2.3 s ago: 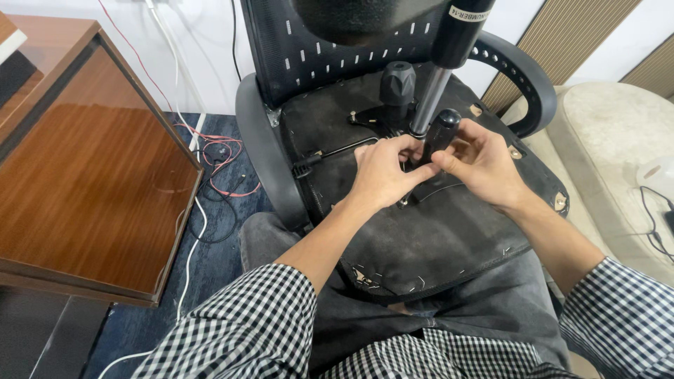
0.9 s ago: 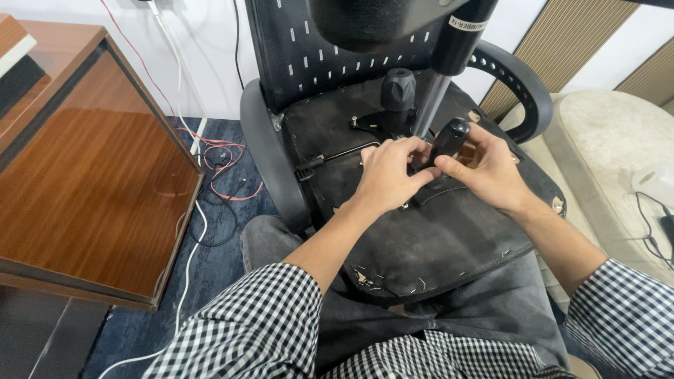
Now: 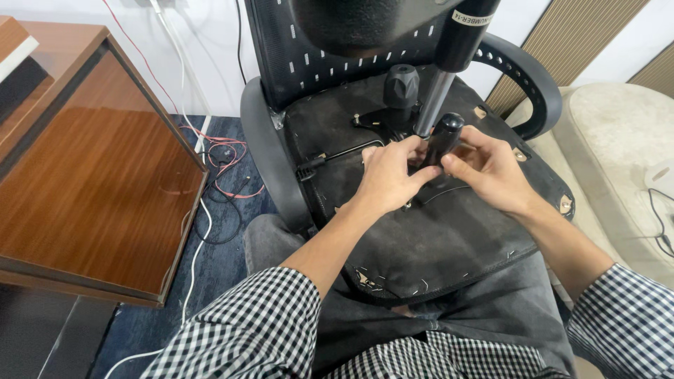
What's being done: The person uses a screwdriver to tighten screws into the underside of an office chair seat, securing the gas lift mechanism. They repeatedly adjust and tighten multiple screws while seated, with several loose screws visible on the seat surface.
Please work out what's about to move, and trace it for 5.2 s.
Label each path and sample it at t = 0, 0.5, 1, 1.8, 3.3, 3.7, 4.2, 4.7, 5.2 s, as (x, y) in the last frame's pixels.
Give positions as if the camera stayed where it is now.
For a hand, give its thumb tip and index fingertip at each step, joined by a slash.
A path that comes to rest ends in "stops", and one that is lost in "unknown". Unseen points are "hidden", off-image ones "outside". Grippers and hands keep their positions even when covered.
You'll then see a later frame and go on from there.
black-handled screwdriver: (438, 146) (444, 150) (448, 148) (455, 154) (441, 147) stops
right hand: (446, 161)/(436, 138) (446, 165)/(440, 141) (442, 163)/(442, 136) (449, 166)/(446, 137) (445, 159)/(435, 128) (435, 162)/(434, 141) (434, 154)/(439, 124) (430, 161)/(435, 134) (438, 158)/(440, 134)

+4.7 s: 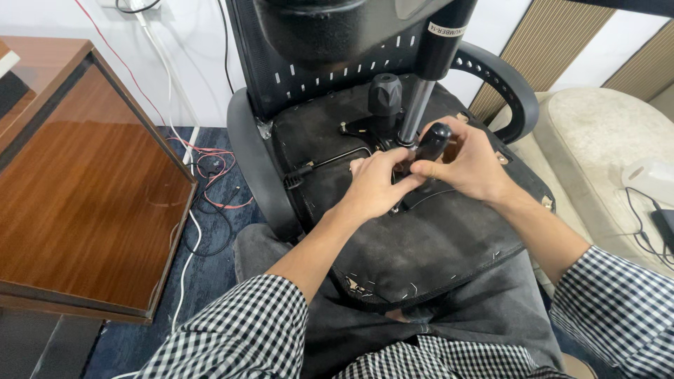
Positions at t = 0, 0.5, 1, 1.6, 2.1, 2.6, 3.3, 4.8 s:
black-handled screwdriver: (427, 152) (428, 151) (413, 144) (415, 143) (419, 144) stops
left hand: (422, 179)/(414, 161) (423, 182)/(418, 163) (409, 165)/(404, 151) (416, 165)/(409, 144) (421, 174)/(411, 156) stops
right hand: (414, 167)/(418, 140) (422, 163)/(423, 140) (422, 145)/(411, 119) (420, 147)/(415, 121) (420, 148)/(422, 127) (417, 150)/(417, 125) (418, 154)/(412, 135) (421, 160)/(415, 139)

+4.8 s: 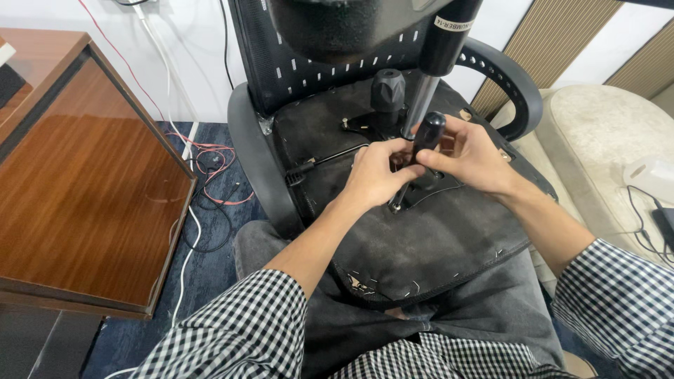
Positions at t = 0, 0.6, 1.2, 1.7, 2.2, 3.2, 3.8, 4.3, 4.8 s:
left hand: (418, 173)/(414, 154) (415, 163)/(404, 140) (415, 165)/(407, 146) (420, 164)/(413, 145) (421, 165)/(413, 151) (422, 164)/(417, 146) (423, 161)/(413, 139) stops
right hand: (422, 157)/(416, 135) (427, 143)/(420, 121) (424, 149)/(414, 125) (425, 143)/(421, 120) (430, 145)/(420, 119) (431, 147)/(418, 122) (428, 146)/(425, 122) (432, 148)/(421, 119) (430, 145)/(426, 125)

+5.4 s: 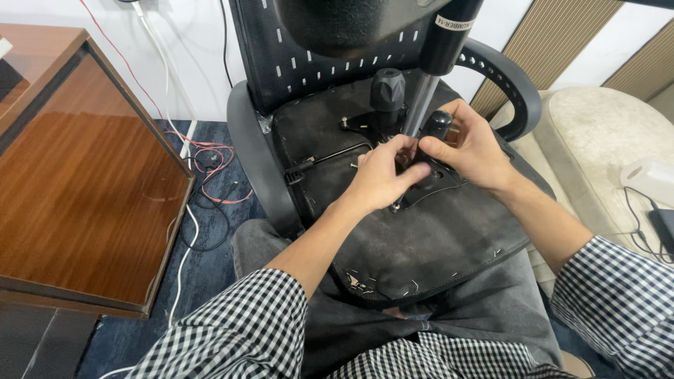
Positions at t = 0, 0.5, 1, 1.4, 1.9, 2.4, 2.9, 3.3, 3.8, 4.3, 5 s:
black-handled screwdriver: (430, 136) (427, 137) (427, 142) (425, 145) (432, 142) (424, 141) (426, 139) (438, 141) (427, 140) (428, 141) (419, 144)
right hand: (425, 142)/(432, 122) (422, 145)/(432, 125) (426, 148)/(430, 124) (421, 153)/(422, 131) (423, 151)/(420, 135) (425, 149)/(424, 122) (419, 148)/(421, 126) (421, 146)/(429, 128) (428, 141)/(430, 118) (424, 148)/(430, 122) (430, 152)/(418, 124)

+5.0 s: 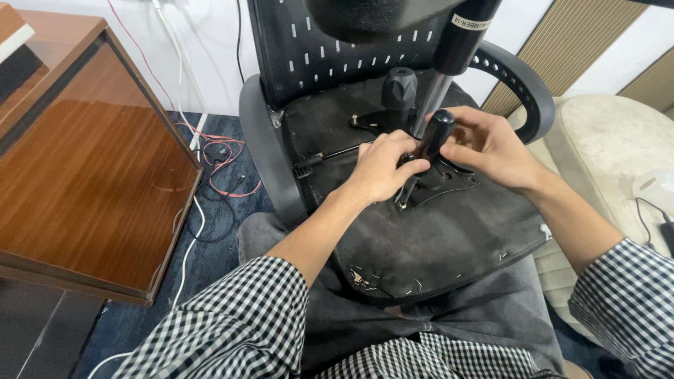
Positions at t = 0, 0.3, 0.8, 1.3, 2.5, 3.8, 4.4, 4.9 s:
black-handled screwdriver: (431, 143) (438, 142) (445, 144) (445, 143) (439, 145) (442, 145) (434, 147) (440, 144)
left hand: (428, 165)/(423, 153) (434, 172)/(421, 150) (437, 174)/(430, 156) (439, 177)/(430, 153) (433, 166)/(431, 143) (441, 175)/(431, 153) (436, 177)/(426, 156) (432, 170)/(432, 150)

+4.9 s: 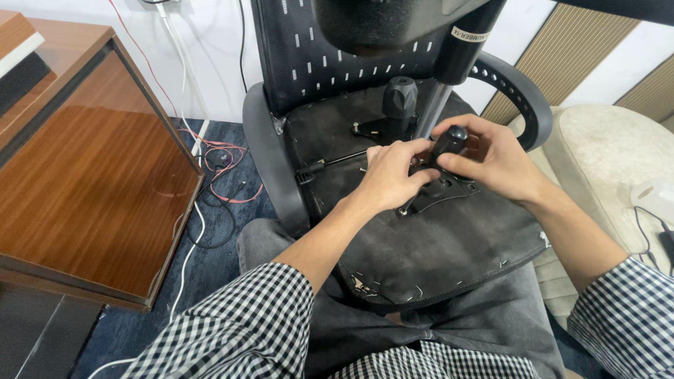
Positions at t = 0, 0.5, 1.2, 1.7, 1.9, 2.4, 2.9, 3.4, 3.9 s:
left hand: (434, 177)/(434, 157) (440, 177)/(429, 146) (434, 178)/(427, 157) (435, 180)/(434, 157) (435, 170)/(434, 145) (433, 164)/(430, 142) (439, 170)/(431, 143) (446, 177)/(440, 147) (452, 180)/(444, 148)

